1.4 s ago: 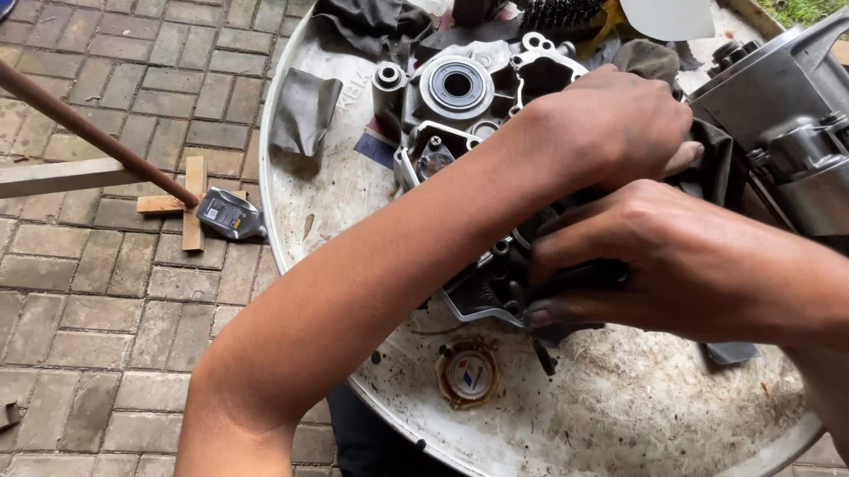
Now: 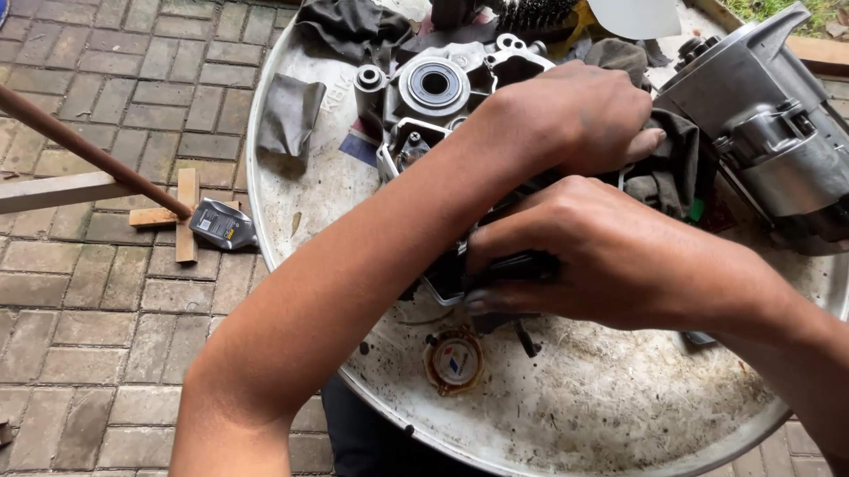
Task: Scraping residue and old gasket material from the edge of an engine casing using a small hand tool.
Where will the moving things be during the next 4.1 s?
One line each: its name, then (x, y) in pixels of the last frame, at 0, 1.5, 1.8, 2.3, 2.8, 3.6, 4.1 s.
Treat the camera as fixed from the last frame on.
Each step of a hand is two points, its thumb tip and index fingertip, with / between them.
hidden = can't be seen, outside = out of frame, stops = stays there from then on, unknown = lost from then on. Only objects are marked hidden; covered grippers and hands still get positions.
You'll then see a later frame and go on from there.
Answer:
small dark folded piece of sandpaper: (517, 269) (593, 240) (610, 242) (590, 238) (617, 222) (808, 47) (615, 236)
left hand: (663, 140)/(610, 139) (633, 144)/(589, 148) (614, 146)/(589, 153) (638, 146)/(593, 152) (615, 152)/(589, 152) (668, 131)/(602, 143) (666, 135)/(598, 157)
right hand: (471, 310)/(467, 294) (571, 248)/(559, 220) (597, 234)/(577, 218) (592, 262)/(557, 212) (606, 227)/(570, 195) outside (601, 239)/(590, 212)

